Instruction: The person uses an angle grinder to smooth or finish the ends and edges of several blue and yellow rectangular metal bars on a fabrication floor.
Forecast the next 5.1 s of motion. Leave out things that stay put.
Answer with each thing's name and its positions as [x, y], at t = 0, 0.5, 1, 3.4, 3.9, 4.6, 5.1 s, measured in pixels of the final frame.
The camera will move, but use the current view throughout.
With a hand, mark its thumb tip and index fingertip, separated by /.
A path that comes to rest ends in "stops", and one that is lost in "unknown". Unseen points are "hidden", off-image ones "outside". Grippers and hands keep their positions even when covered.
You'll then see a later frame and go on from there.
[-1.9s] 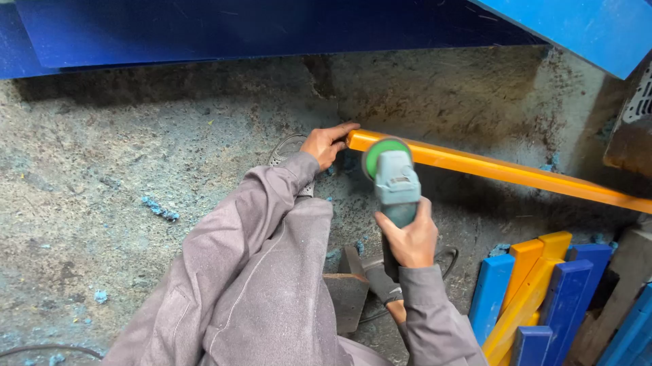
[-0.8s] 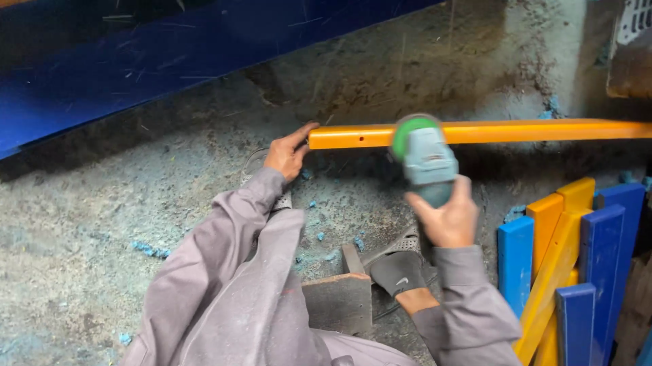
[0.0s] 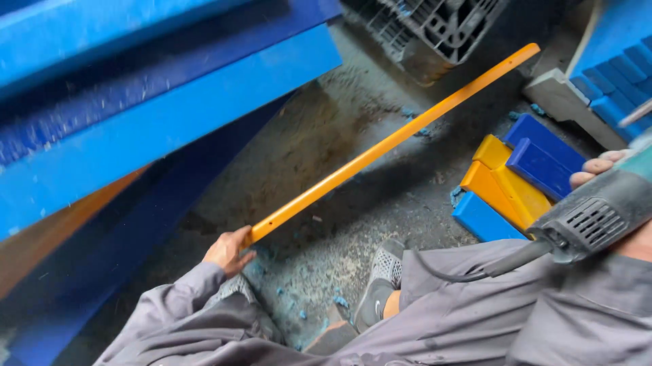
teal angle grinder with green disc: [616, 198] [646, 260] outside hidden hidden [544, 320] [560, 296]
long yellow-orange bar: [397, 138] [412, 145] [452, 137] [167, 229] [186, 213] [206, 212] [210, 206]
left hand: [252, 249]/[246, 224] [280, 243]/[277, 223] [423, 166]/[415, 152] [143, 247]/[153, 238] [235, 172]/[208, 153] [261, 207]/[244, 161] [282, 200]/[266, 179]
right hand: outside/[631, 175] outside/[622, 231] outside unknown

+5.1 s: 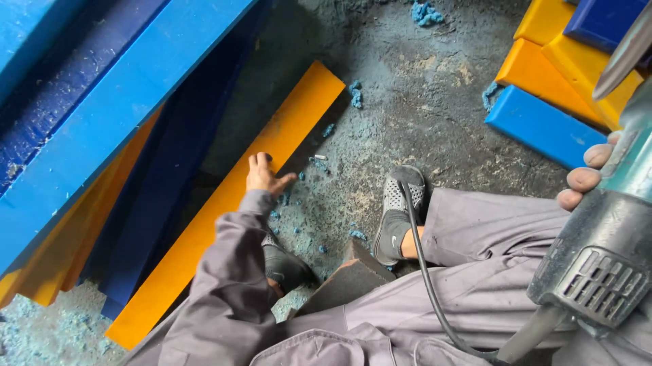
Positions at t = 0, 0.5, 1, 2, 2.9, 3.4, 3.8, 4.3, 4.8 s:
teal angle grinder with green disc: [614, 208] [627, 222] [531, 164] [331, 182] [367, 180] [365, 192] [358, 185] [377, 175] [345, 190]
long yellow-orange bar: [226, 203] [229, 212] [251, 207] [177, 244] [184, 236] [177, 240] [173, 241] [182, 245] [186, 247]
left hand: [290, 176]/[270, 162] [279, 179]/[247, 154] [243, 229]/[230, 219] [160, 292]/[144, 278] [165, 290]/[147, 276] [163, 289]/[148, 273] [161, 291]/[150, 270] [164, 302]/[153, 283] [172, 298]/[160, 275]
right hand: [648, 159]/[605, 165] outside/[623, 187] [545, 162]/[504, 148] [302, 176]/[298, 150] [330, 164]/[334, 152] [331, 182]/[327, 160] [328, 175]/[321, 153] [340, 161]/[341, 153] [307, 184]/[294, 149]

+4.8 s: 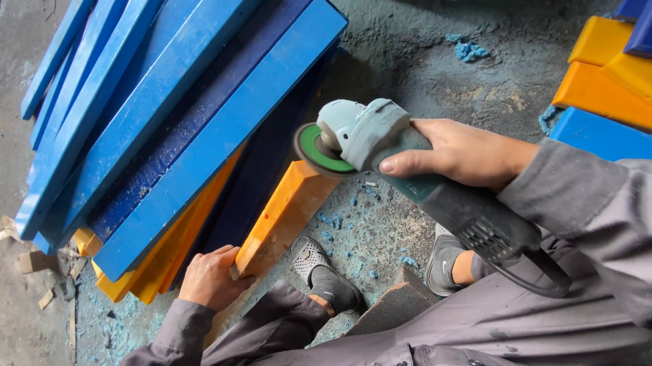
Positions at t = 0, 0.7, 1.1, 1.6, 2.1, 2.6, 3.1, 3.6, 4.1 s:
teal angle grinder with green disc: [420, 179] [651, 169] outside [418, 184] [420, 174] [423, 161] [442, 139] [409, 173] [498, 101]
long yellow-orange bar: [267, 239] [324, 211] [314, 235] [320, 220] stops
left hand: [254, 281]/[245, 260] [338, 200]/[337, 198] [363, 200]/[358, 185] [330, 223]/[321, 212] [333, 221]/[323, 215] [333, 222]/[325, 215] stops
right hand: [389, 169]/[372, 146] [614, 174]/[619, 149] [633, 183]/[646, 145] [414, 207]/[427, 166] [415, 192]/[432, 155] [413, 182]/[436, 146] [432, 159]/[456, 126] [406, 193]/[423, 158] [478, 124]/[514, 87]

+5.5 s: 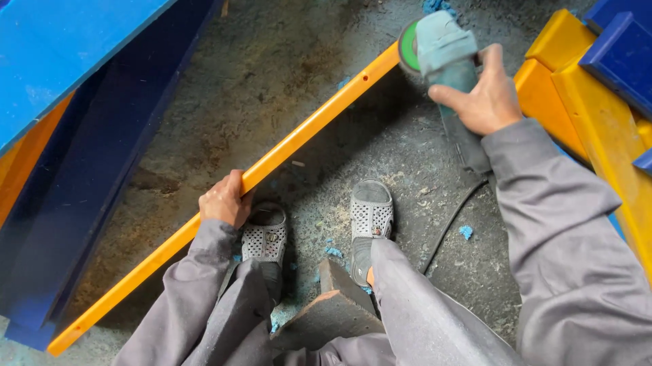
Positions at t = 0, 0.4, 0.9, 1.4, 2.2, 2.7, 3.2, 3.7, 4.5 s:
teal angle grinder with green disc: [452, 86] [502, 139] [478, 220] [489, 230] outside [498, 54] [409, 120] outside [358, 153]
long yellow-orange bar: [234, 191] [243, 188] [247, 186] [391, 81] [401, 60] [391, 69] [393, 72] [396, 57] [377, 62]
left hand: [253, 191]/[241, 182] [250, 198]/[240, 180] [254, 196]/[239, 184] [383, 95]/[381, 82] [263, 198]/[257, 178] [259, 192]/[254, 176] [265, 193]/[261, 172] [260, 195]/[254, 175] [252, 197]/[242, 185]
right hand: [437, 92]/[481, 58] [490, 137]/[521, 113] [476, 223]/[489, 204] [483, 227]/[491, 212] [586, 5]/outside [472, 76]/[520, 35] [404, 145]/[427, 98] outside [352, 176]/[364, 127]

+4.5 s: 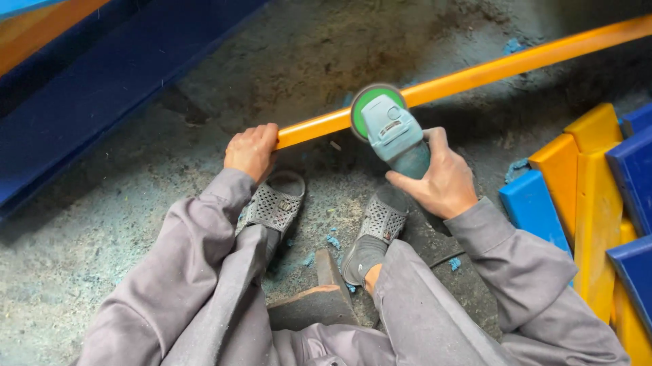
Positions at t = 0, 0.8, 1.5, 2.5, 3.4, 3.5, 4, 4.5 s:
teal angle grinder with green disc: [406, 156] [343, 176] [338, 178] [286, 190] [286, 192] [304, 189] [340, 185] [521, 160]
long yellow-orange bar: [453, 83] [396, 108] [390, 123] [371, 130] [389, 112] [397, 106] [416, 102] [436, 105]
left hand: [274, 153]/[272, 137] [241, 159]/[235, 133] [238, 162]/[243, 135] [241, 167]/[243, 138] [233, 162]/[232, 138] [232, 162]/[231, 137] [234, 167]/[232, 142] [241, 168]/[239, 143]
right hand: [391, 174]/[423, 135] [333, 198]/[360, 161] [327, 195]/[355, 163] [273, 212]/[296, 174] [289, 213]/[307, 173] [301, 214]/[319, 173] [332, 204]/[365, 172] [485, 176]/[539, 160]

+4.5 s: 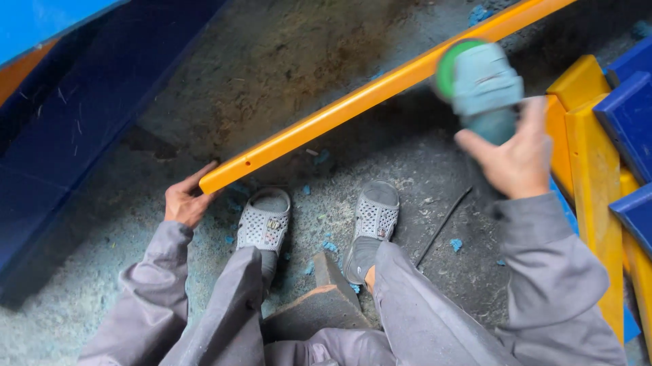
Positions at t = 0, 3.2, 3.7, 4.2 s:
teal angle grinder with green disc: [487, 117] hidden hidden [329, 143]
long yellow-orange bar: [397, 81] outside outside outside
right hand: [456, 141]/[504, 113] [626, 287]/outside [543, 231]/[584, 229] [343, 210]/[333, 185]

